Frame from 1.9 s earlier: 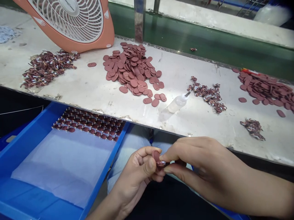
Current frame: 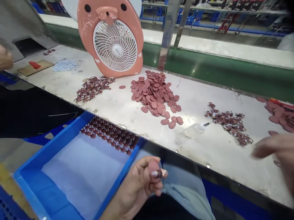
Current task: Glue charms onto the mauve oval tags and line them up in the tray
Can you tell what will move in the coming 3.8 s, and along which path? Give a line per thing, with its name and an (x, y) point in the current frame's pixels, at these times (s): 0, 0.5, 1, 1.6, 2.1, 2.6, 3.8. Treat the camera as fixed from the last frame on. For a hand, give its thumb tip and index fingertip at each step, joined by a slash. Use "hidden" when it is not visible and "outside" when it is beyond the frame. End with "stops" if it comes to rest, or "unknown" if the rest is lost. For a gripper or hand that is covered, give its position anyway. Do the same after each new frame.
mauve oval tag with charm: (155, 170) (158, 184) (154, 168) (113, 149) (93, 141) (92, 140) (111, 135)
clear glue bottle: (194, 130) (194, 130) (194, 130) (194, 130) (194, 130) (194, 130) (199, 149)
left hand: (151, 173)/(157, 162) (152, 177)/(160, 174) (145, 171)/(152, 164) (114, 150)/(113, 151) (95, 141)/(92, 140) (96, 139)/(93, 139) (172, 147)/(171, 161)

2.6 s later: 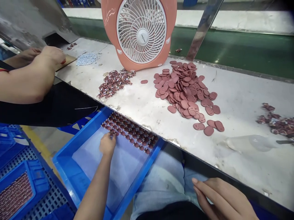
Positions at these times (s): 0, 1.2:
mauve oval tag with charm: (112, 133) (149, 146)
clear glue bottle: (250, 144) (273, 177)
left hand: (116, 133)/(113, 132) (229, 168)/(225, 186)
right hand: (199, 186)/(195, 184) (253, 185)/(250, 169)

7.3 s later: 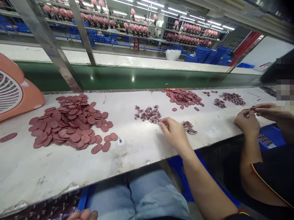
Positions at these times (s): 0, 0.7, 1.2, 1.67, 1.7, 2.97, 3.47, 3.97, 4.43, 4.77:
small brown and white charm: hidden (130, 199) outside outside outside outside outside outside outside outside
right hand: (155, 126)/(155, 124) (132, 200)/(129, 195) outside outside outside outside unknown

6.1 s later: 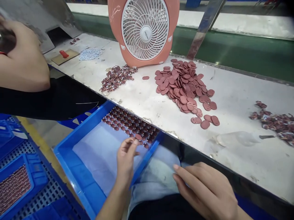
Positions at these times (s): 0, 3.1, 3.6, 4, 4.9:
mauve oval tag: (138, 138) (142, 131) stops
clear glue bottle: (239, 139) (239, 139) (239, 139) (239, 139) (230, 137)
pile of small charms: (275, 120) (291, 148) outside stops
right hand: (180, 173)/(176, 168) (287, 140)/(284, 127) outside outside (225, 139)/(235, 127)

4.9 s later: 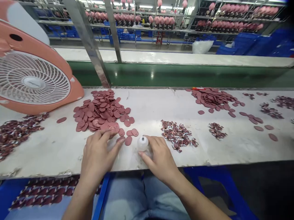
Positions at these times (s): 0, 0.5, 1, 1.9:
clear glue bottle: (143, 147) (144, 145) (144, 146) (154, 169)
bunch of mauve oval tags: (110, 128) (121, 130) (121, 142) (116, 144)
left hand: (122, 137)/(117, 132) (131, 132)/(130, 125) (119, 147)/(123, 141) (128, 185)/(131, 181)
right hand: (141, 151)/(143, 137) (143, 151)/(143, 140) (141, 151)/(144, 140) (139, 184)/(146, 171)

